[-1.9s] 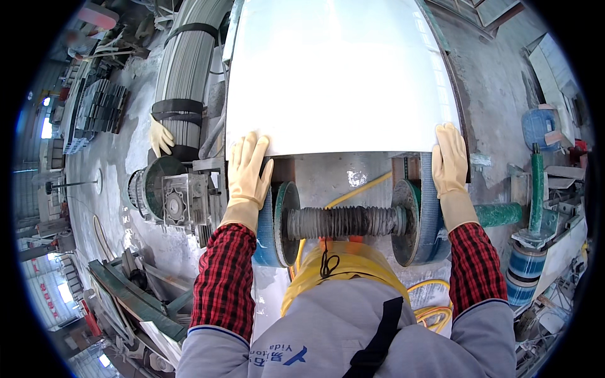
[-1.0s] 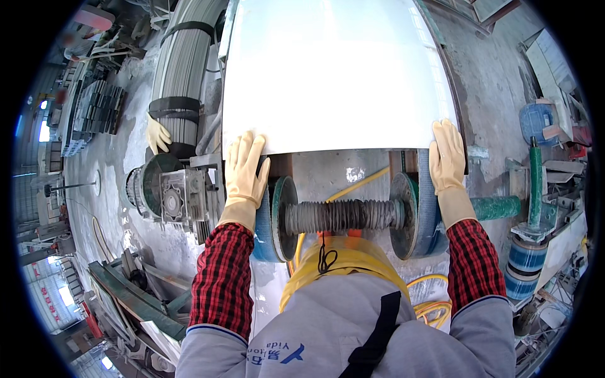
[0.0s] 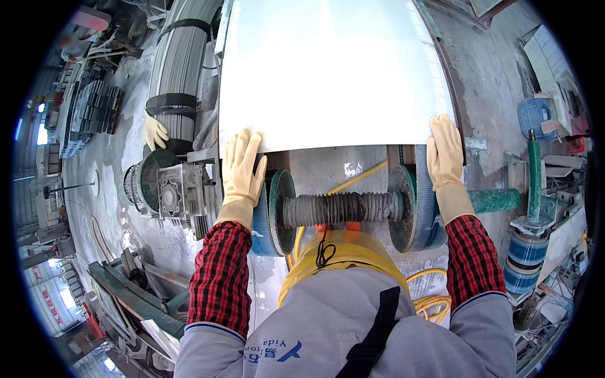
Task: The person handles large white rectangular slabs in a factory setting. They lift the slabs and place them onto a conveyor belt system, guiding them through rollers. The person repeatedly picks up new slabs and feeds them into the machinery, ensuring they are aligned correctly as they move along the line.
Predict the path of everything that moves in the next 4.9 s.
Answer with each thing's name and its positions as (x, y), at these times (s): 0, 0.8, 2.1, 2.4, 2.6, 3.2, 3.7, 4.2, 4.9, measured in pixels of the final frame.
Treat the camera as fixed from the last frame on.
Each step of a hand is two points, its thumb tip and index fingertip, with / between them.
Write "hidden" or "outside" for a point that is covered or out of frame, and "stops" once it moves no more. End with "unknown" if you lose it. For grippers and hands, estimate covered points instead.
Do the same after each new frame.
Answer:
plain white stone slab: (335, 77) (335, 79) (335, 84) (336, 84) (336, 86) (336, 89) (335, 91) (336, 99) (333, 110)
right hand: (433, 136)/(435, 120) (433, 139)/(435, 124) (435, 145)/(436, 130) (435, 147)/(436, 132) (435, 147)/(436, 133) (435, 150)/(437, 135) (435, 153)/(437, 137) (436, 157)/(438, 141) (436, 163)/(438, 145)

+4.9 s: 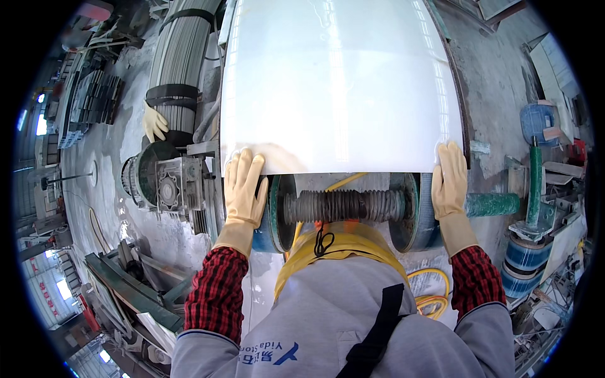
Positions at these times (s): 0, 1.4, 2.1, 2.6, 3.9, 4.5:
plain white stone slab: (339, 106) (346, 110) (332, 110) (335, 108) (357, 200) (433, 204)
left hand: (262, 179)/(260, 156) (253, 211)/(245, 195) (261, 230)/(254, 215) (260, 301)/(252, 293) (316, 155)/(309, 142) (342, 238)/(314, 240)
right hand: (440, 165)/(442, 147) (437, 167)/(440, 154) (388, 195)/(389, 178) (360, 136)/(354, 134) (358, 240)/(349, 232) (409, 240)/(397, 225)

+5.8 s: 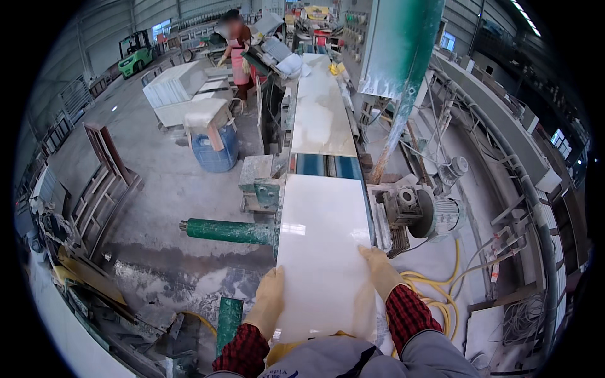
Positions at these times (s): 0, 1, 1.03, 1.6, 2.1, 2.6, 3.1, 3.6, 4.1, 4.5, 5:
plain white stone slab: (324, 250) (325, 206) (325, 205) (324, 200) (325, 193) (328, 181) (329, 186) (327, 189) (323, 197) (325, 205) (321, 200)
left hand: (279, 268)/(282, 273) (288, 231)/(281, 238) (288, 230)/(280, 237) (288, 227)/(281, 237) (288, 222)/(278, 219) (316, 212)/(315, 197) (313, 211)/(314, 196) (290, 272)/(287, 256) (248, 302)/(238, 288) (220, 372)/(203, 365) outside
right hand: (359, 248)/(363, 249) (364, 248)/(360, 256) (364, 248)/(360, 256) (364, 247)/(359, 256) (363, 246)/(358, 256) (372, 247)/(376, 247) (328, 221)/(332, 201) (302, 263)/(299, 244) (310, 263)/(301, 251) (366, 248)/(359, 241) (335, 300)/(327, 292)

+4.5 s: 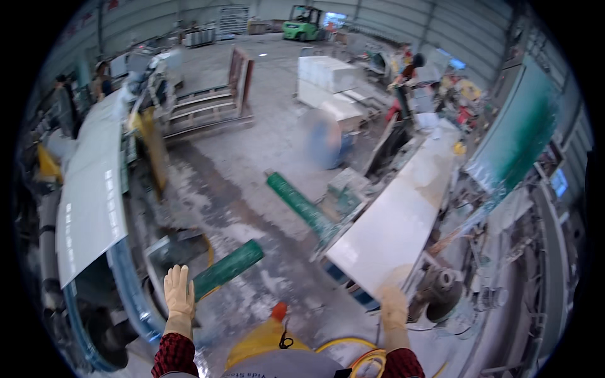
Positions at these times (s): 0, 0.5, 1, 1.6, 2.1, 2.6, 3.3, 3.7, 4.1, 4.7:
left hand: (191, 285)/(185, 269) (162, 323)/(148, 311) (136, 358)/(129, 352) (100, 353)/(89, 343) (87, 328)/(79, 318) (85, 315)/(78, 306) (84, 316)/(79, 306) (85, 314)/(79, 305) (86, 319)/(79, 310) (86, 320)/(79, 311)
right hand: (385, 298)/(384, 290) (329, 316)/(329, 305) (234, 327)/(230, 318) (138, 301)/(133, 289) (126, 282)/(125, 271) stops

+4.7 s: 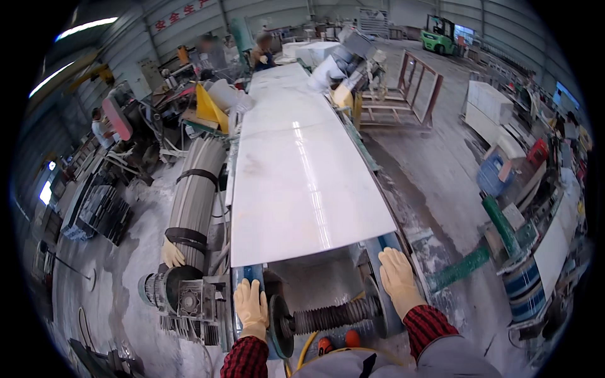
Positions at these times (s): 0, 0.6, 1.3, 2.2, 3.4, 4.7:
left hand: (263, 294)/(256, 282) (256, 295)/(250, 282) (252, 297)/(249, 284) (262, 301)/(259, 289) outside unknown
right hand: (384, 265)/(383, 255) (382, 266)/(381, 261) (384, 269)/(383, 262) (391, 271)/(387, 265) outside/(278, 375) unknown

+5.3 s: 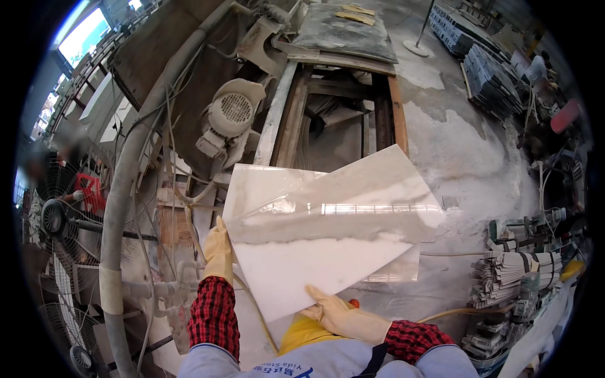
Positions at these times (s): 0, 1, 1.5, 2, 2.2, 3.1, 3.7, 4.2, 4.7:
white slab with broad grey vein: (327, 229) (357, 228) (465, 236) outside outside outside outside stops
left hand: (220, 216)/(223, 229) (289, 189)/(301, 182) (416, 237)/(411, 207) outside outside outside outside outside outside
right hand: (307, 288)/(301, 288) (296, 296)/(288, 285) (378, 319)/(367, 302) outside outside outside outside outside outside

